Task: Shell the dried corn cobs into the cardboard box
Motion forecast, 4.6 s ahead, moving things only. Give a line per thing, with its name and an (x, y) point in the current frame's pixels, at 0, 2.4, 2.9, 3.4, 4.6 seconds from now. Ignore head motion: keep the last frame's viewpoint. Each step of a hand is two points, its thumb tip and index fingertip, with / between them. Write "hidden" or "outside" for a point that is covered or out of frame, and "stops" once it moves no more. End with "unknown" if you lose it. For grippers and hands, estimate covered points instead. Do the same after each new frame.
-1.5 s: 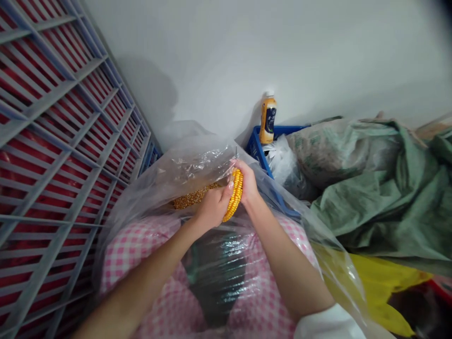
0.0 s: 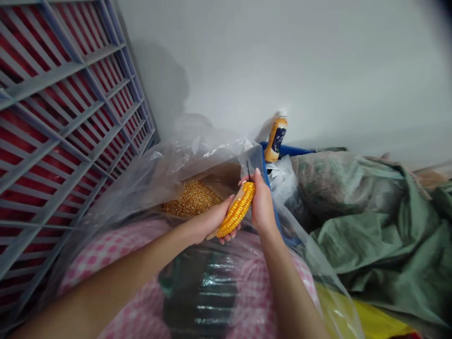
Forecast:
dried yellow corn cob: (237, 209) (217, 194) (221, 194) (219, 194) (222, 197)
small green-handled screwdriver: (249, 175) (242, 195) (243, 199) (235, 196) (242, 196)
left hand: (235, 192)/(239, 229) (220, 176)/(226, 189) (231, 205)/(222, 196) (229, 204)/(225, 204) (227, 208)/(223, 201)
right hand: (257, 170)/(243, 184) (234, 191)/(231, 201) (235, 193)/(236, 207) (231, 192)/(233, 207) (237, 193)/(242, 208)

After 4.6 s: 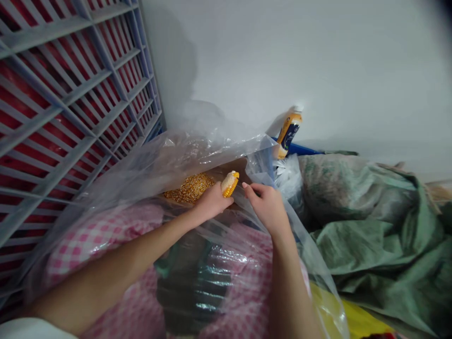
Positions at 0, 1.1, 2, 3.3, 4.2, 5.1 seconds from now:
right hand: (244, 185)/(248, 201) (250, 183)/(256, 202) (254, 182)/(261, 201) (255, 184)/(264, 202) (254, 186)/(264, 204) (250, 186)/(261, 205)

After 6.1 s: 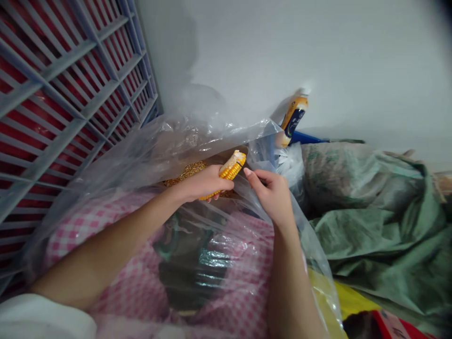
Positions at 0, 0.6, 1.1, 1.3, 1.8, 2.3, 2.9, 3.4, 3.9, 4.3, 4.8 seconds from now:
dried yellow corn cob: (227, 172) (227, 169) (223, 168) (224, 163) (227, 166) (226, 166) (224, 168) (226, 167) (224, 168) (224, 166) (229, 168)
small green-handled screwdriver: (252, 172) (252, 174) (242, 168) (246, 170) (244, 172) (244, 172) (237, 168) (243, 168) (243, 168) (241, 170) (248, 174)
left hand: (232, 189)/(231, 185) (231, 186)/(229, 182) (234, 178)/(231, 177) (231, 179)/(231, 173) (233, 180)/(231, 178) (232, 181)/(230, 176) (236, 181)/(233, 180) (230, 183)/(231, 180) (241, 176)/(234, 180) (233, 178)/(230, 177) (230, 185)/(231, 179)
right hand: (246, 171)/(256, 190) (249, 174)/(260, 193) (241, 167)/(244, 188) (244, 170)/(251, 191) (241, 170)/(247, 191) (239, 169)/(248, 190) (236, 168)/(236, 187) (240, 167)/(247, 188) (239, 166)/(240, 187) (238, 170)/(249, 190) (243, 172)/(252, 192)

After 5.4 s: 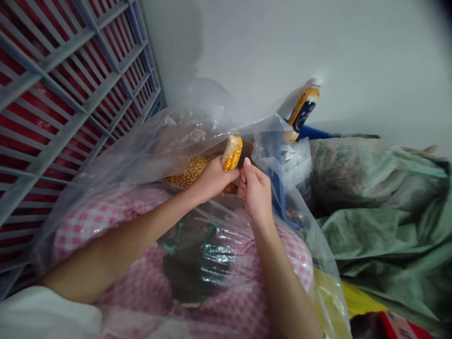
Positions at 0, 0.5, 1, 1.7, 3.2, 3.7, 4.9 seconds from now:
small green-handled screwdriver: (245, 164) (261, 165) (253, 166) (252, 168) (249, 174) (240, 168) (244, 170)
left hand: (241, 172)/(236, 170) (236, 179)/(236, 169) (240, 179)/(238, 172) (237, 182)/(235, 172) (231, 176)/(226, 163) (235, 167)/(227, 158) (232, 171)/(229, 161)
right hand: (245, 159)/(245, 182) (247, 160)/(250, 162) (246, 160)/(246, 164) (245, 165)/(243, 163) (250, 171)/(250, 191) (240, 165)/(241, 185) (244, 169)/(249, 189)

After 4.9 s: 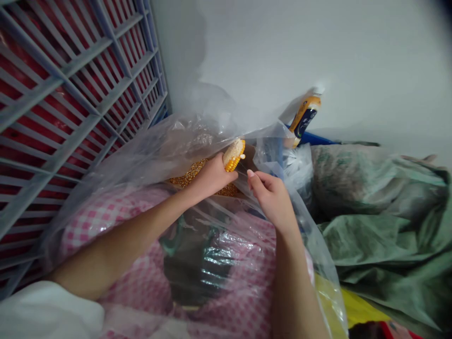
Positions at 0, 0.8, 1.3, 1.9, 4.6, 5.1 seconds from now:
small green-handled screwdriver: (248, 173) (248, 173) (248, 176) (249, 172) (243, 172) (236, 170)
right hand: (248, 172)/(252, 192) (249, 170)/(252, 190) (250, 174)/(254, 196) (250, 175)/(254, 196) (244, 170)/(246, 189) (237, 168)/(236, 186)

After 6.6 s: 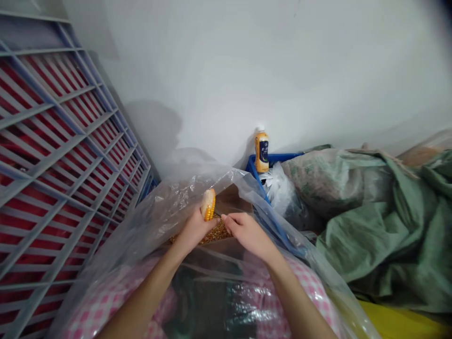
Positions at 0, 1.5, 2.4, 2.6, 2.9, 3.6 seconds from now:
right hand: (222, 216)/(232, 232) (224, 216)/(233, 233) (217, 210)/(219, 227) (223, 206)/(223, 222) (223, 211)/(229, 230) (223, 212)/(230, 230)

